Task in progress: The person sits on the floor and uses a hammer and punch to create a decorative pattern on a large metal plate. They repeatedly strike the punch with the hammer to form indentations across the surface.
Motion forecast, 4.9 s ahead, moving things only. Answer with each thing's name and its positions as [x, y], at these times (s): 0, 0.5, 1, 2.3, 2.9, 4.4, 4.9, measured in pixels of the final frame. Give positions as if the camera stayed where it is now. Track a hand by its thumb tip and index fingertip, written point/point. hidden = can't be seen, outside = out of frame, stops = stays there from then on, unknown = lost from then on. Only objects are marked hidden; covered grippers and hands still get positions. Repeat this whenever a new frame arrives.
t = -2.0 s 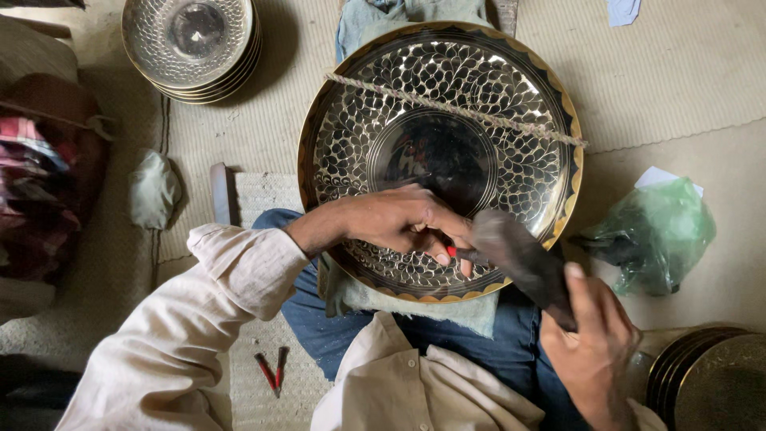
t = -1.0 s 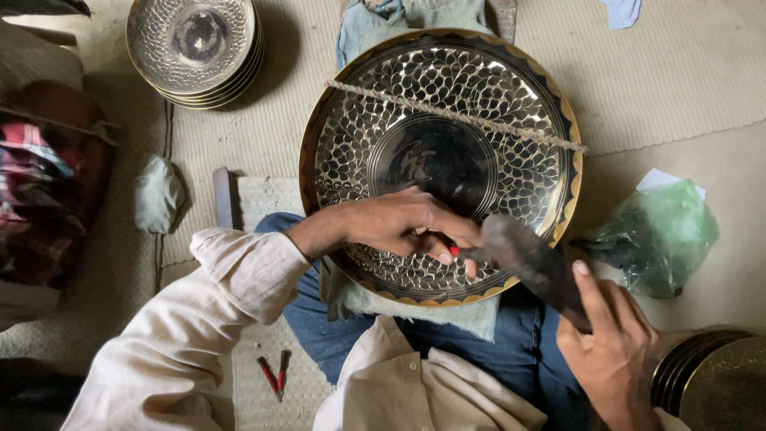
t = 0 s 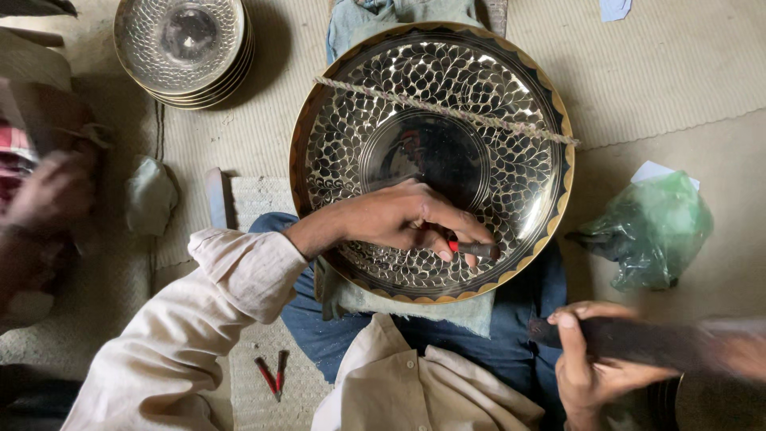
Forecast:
dark wooden mallet: [652, 344] [601, 264] [539, 262] [624, 278] [649, 210] [513, 208] [563, 181]
metal punch with red band: [470, 249] [469, 251] [467, 251] [449, 197] [439, 215] [450, 224] [452, 222]
left hand: [444, 250]/[493, 241] [438, 250]/[491, 242] [438, 251]/[492, 244] [443, 220]/[459, 185] [443, 235]/[442, 199] [440, 238]/[461, 199] [444, 240]/[460, 201]
right hand: [566, 315]/[670, 314] [553, 304]/[592, 271] [565, 309]/[600, 258] [547, 304]/[605, 280] [572, 276]/[617, 246] [579, 257]/[579, 182] [579, 252]/[589, 176]

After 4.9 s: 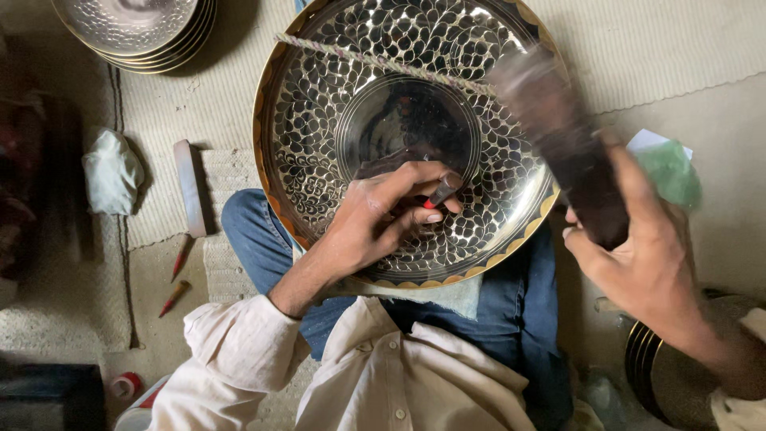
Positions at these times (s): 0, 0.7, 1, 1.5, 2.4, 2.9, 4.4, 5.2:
dark wooden mallet: [565, 146] [509, 176] [549, 156] [575, 134] [509, 185] [560, 159] [640, 137] [607, 219]
metal punch with red band: [438, 195] [438, 199] [440, 197] [440, 192] [440, 204] [442, 204] [440, 200] [406, 204]
left hand: [430, 214]/[448, 171] [430, 218]/[454, 172] [432, 218]/[448, 175] [429, 213]/[450, 171] [430, 216]/[457, 181] [433, 220]/[456, 183] [428, 216]/[454, 177] [413, 221]/[408, 179]
right hand: [576, 224]/[596, 143] [577, 228]/[579, 143] [585, 231]/[570, 156] [580, 221]/[597, 138] [570, 238]/[598, 173] [561, 237]/[576, 163] [573, 222]/[620, 162] [515, 261]/[560, 239]

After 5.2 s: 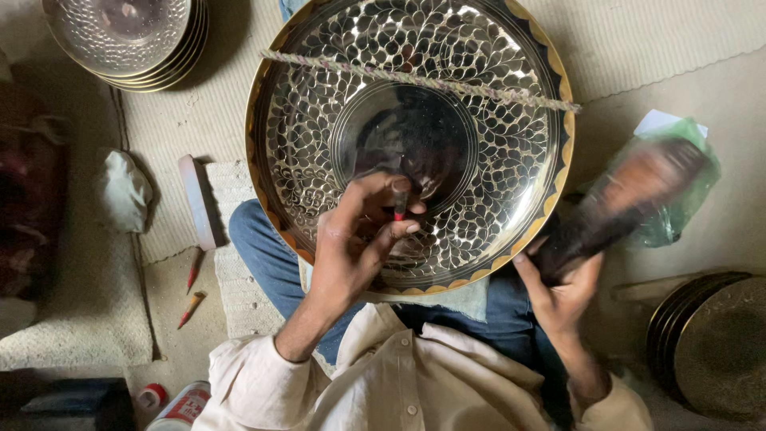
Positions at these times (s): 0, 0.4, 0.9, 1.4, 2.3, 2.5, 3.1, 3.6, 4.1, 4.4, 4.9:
dark wooden mallet: [619, 206] [575, 176] [520, 178] [491, 195] [507, 171] [507, 171] [514, 162] [490, 182] [524, 160] [495, 180] [471, 190]
metal punch with red band: [400, 205] [406, 205] [409, 211] [409, 215] [412, 209] [413, 210] [413, 210] [407, 209] [381, 221] [375, 221] [384, 230]
left hand: [409, 221]/[400, 180] [410, 223]/[407, 187] [409, 223]/[414, 194] [412, 224]/[419, 198] [414, 225]/[418, 194] [414, 225]/[418, 192] [413, 226]/[419, 194] [409, 223]/[413, 188] [387, 235]/[373, 195] [388, 240]/[366, 203] [398, 240]/[376, 223]
right hand: [522, 254]/[569, 228] [566, 241]/[619, 190] [580, 225]/[630, 164] [568, 234]/[544, 161] [563, 226]/[554, 150] [568, 230]/[554, 153] [567, 221]/[556, 145] [575, 224]/[557, 142] [558, 222]/[582, 135] [570, 223]/[553, 144] [572, 219]/[530, 145]

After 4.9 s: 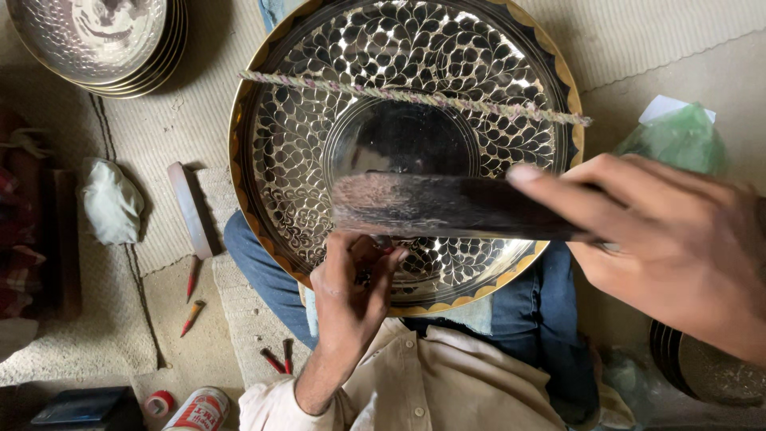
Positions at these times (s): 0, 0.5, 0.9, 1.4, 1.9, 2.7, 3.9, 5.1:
dark wooden mallet: [467, 207] [461, 195] [462, 194] [465, 191] [468, 188] [504, 133] [647, 182] [496, 213]
metal punch with red band: [378, 243] [381, 243] [384, 243] [386, 236] [386, 239] [382, 240] [392, 241] [400, 249]
left hand: [393, 251]/[369, 237] [392, 248]/[370, 221] [395, 248]/[374, 215] [395, 250]/[379, 213] [393, 252]/[382, 219] [387, 258]/[379, 232] [405, 263]/[385, 220] [414, 261]/[394, 223]
right hand: [574, 233]/[530, 164] [577, 219]/[493, 181] [581, 214]/[495, 177] [571, 221]/[498, 157] [575, 217]/[491, 172] [562, 217]/[543, 126] [573, 264]/[609, 232] [604, 240]/[512, 184]

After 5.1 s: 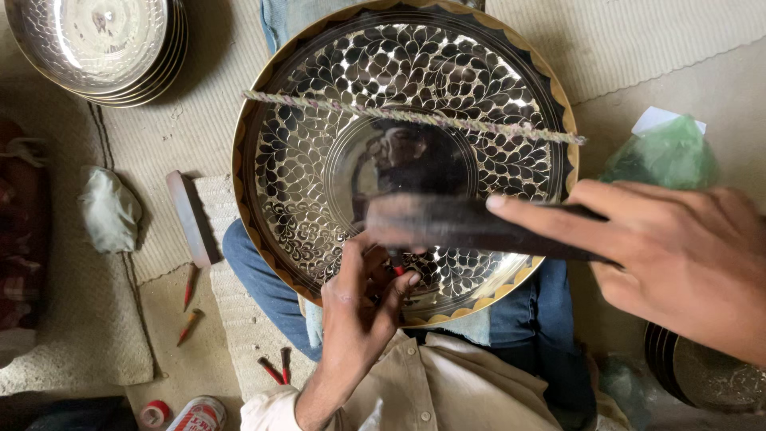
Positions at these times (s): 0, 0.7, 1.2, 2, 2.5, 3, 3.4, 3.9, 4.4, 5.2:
dark wooden mallet: [491, 225] [494, 196] [490, 225] [528, 149] [497, 220] [504, 196] [495, 209] [500, 211] [496, 228] [494, 224]
right hand: [597, 252]/[506, 196] [589, 256]/[510, 176] [595, 252]/[512, 193] [576, 237]/[573, 132] [612, 250]/[530, 197] [579, 256]/[542, 176] [583, 258]/[526, 179] [589, 264]/[532, 186] [603, 266]/[522, 200] [601, 265]/[516, 207]

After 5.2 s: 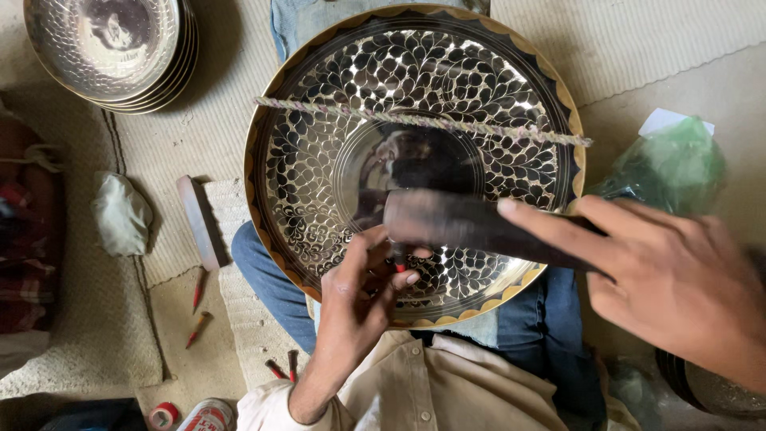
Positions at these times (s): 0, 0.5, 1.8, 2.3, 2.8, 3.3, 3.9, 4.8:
dark wooden mallet: [497, 227] [594, 162] [505, 228] [517, 213] [533, 187] [646, 259] [605, 216] [499, 229]
right hand: [604, 268]/[518, 210] [595, 245]/[638, 145] [593, 281]/[537, 206] [584, 274]/[550, 189] [586, 251]/[571, 158] [539, 270]/[581, 246] [565, 278]/[612, 223] [578, 272]/[570, 214]

